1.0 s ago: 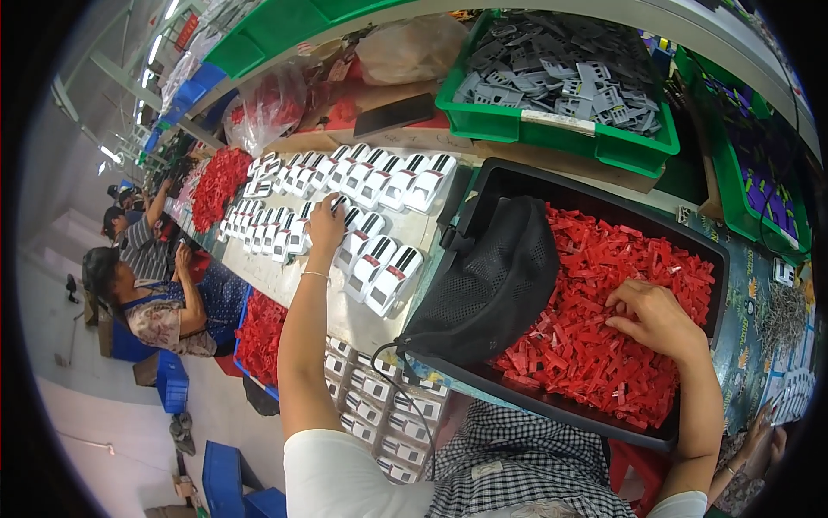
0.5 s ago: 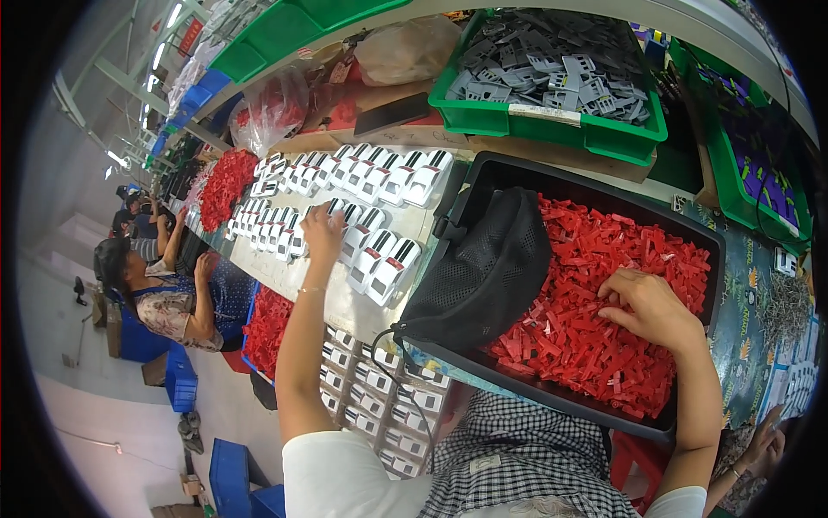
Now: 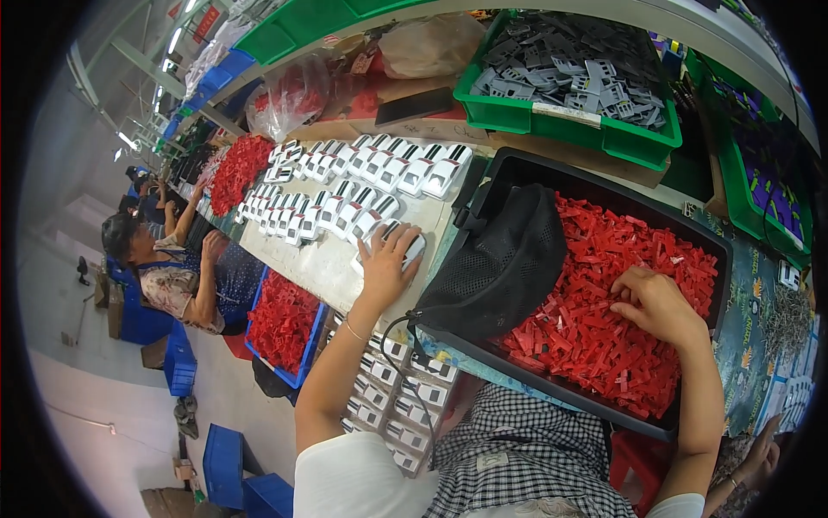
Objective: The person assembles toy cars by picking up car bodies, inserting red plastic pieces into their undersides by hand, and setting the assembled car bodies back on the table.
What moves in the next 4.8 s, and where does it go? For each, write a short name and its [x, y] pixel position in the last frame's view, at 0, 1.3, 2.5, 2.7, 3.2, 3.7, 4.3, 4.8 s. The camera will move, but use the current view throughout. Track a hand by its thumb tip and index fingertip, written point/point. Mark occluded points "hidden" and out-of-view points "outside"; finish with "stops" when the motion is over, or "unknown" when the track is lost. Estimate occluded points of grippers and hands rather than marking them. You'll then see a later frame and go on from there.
white toy car body with black stripes: hidden hidden [744, 404] [744, 404] [744, 404] [720, 409] [625, 213] [670, 279]
small red plastic piece: hidden [607, 237] [644, 199] [635, 197] hidden hidden hidden [642, 225]
left hand: [417, 259]/[416, 230] [605, 236]/[606, 235] [635, 296]/[663, 269] [731, 347]/[757, 353] [711, 374]/[726, 371] [686, 375]/[707, 374] [588, 165]/[608, 166] [621, 219]/[628, 209]
right hand: [618, 309]/[621, 292] [617, 245]/[620, 237] [646, 203]/[647, 198] [636, 206]/[640, 199] [612, 223]/[617, 206] [600, 259]/[600, 236] [616, 203]/[615, 203] [647, 235]/[657, 230]

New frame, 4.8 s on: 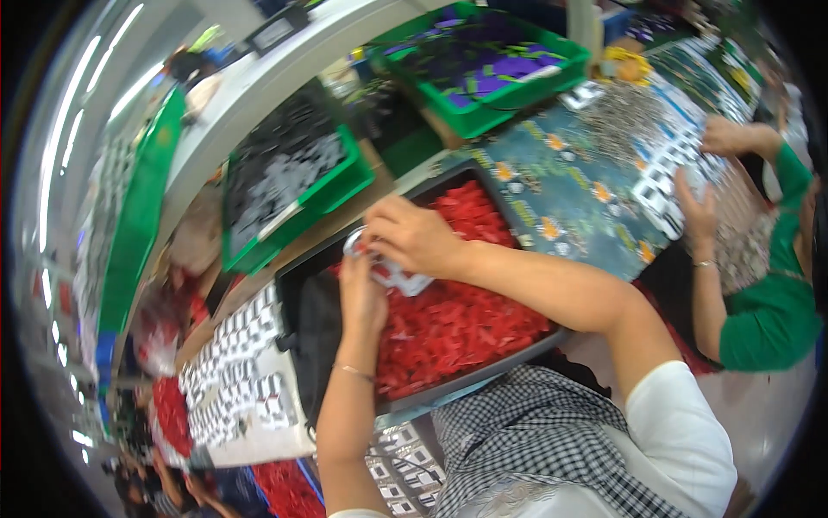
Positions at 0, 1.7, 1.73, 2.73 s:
white toy car body with black stripes: [388, 267] [364, 273] stops
right hand: [374, 246]/[374, 236] [381, 263]/[378, 257] [381, 262]/[378, 255] [379, 253]/[374, 227]

